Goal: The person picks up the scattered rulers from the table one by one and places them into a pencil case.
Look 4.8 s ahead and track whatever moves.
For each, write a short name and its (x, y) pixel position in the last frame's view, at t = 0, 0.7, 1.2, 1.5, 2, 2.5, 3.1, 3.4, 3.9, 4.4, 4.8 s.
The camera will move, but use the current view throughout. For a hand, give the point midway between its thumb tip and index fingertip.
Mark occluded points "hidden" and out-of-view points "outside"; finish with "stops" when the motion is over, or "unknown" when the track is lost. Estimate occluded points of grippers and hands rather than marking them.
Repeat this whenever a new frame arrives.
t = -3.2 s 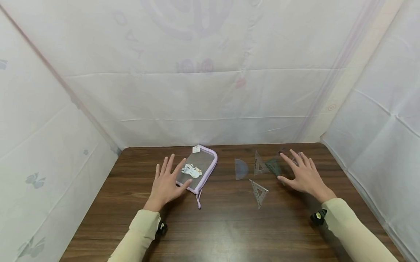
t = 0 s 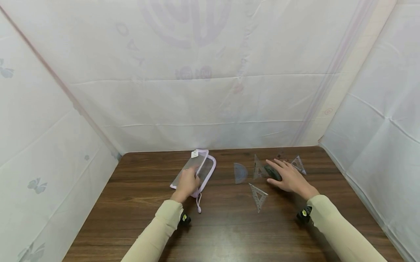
right hand: (263, 171) (262, 167) (259, 163) (255, 163) (244, 162) (236, 165) (233, 170) (232, 171) (231, 171) (234, 171) (238, 169)

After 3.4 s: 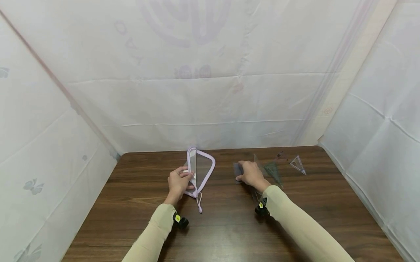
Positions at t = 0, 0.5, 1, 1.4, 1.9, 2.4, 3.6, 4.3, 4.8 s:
translucent blue protractor: (239, 172) (239, 172) (240, 171) (243, 173) (247, 168) (249, 166) (245, 160) (233, 159) (222, 159)
right hand: (232, 171) (231, 171) (234, 171) (238, 169) (243, 164) (247, 161) (241, 156) (228, 155) (218, 156)

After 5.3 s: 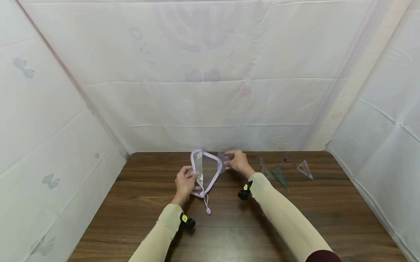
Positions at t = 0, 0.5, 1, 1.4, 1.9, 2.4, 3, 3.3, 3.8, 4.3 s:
translucent blue protractor: (222, 162) (214, 165) (209, 166) (208, 168) (208, 169) (208, 170) stops
right hand: (219, 159) (211, 162) (206, 164) (204, 165) (204, 167) (204, 167) (204, 164) (205, 163) (207, 161) (213, 160)

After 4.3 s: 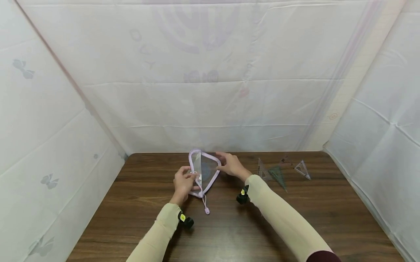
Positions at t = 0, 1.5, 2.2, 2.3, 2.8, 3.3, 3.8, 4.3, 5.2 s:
right hand: (211, 160) (245, 155) (255, 158) (256, 158) (255, 165) (254, 171) stops

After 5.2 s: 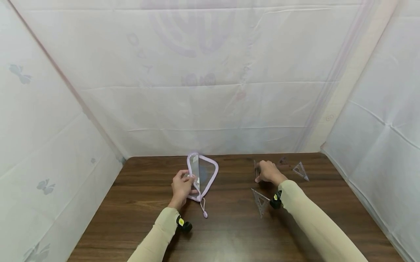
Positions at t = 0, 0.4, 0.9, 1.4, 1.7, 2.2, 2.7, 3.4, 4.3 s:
narrow clear triangle ruler: (258, 171) (260, 174) (261, 176) (262, 174) (262, 170) (261, 167) (261, 165) (259, 164) (245, 162)
right hand: (251, 174) (255, 174) (257, 172) (259, 168) (259, 165) (258, 161) (257, 160) (255, 159) (241, 158)

